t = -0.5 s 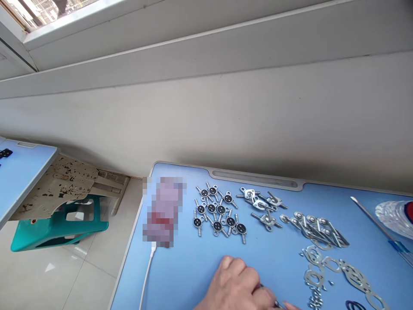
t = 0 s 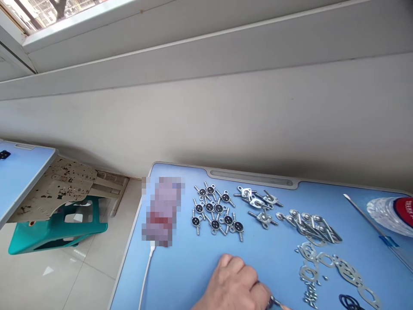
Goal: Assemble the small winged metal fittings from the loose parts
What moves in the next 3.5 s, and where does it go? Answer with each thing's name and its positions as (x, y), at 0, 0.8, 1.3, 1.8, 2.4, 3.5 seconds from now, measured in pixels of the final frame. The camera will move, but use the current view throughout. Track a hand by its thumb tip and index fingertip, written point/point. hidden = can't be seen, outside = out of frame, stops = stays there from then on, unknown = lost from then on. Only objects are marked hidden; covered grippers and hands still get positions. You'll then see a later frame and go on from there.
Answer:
winged metal fitting: (270, 301) (261, 290) (257, 287) (261, 289) (262, 284) (278, 307)
left hand: (266, 297)/(258, 295) (257, 285)/(268, 295) (254, 284)/(261, 297) (263, 289)/(267, 292) (263, 288)/(266, 282) (258, 286)/(272, 290)

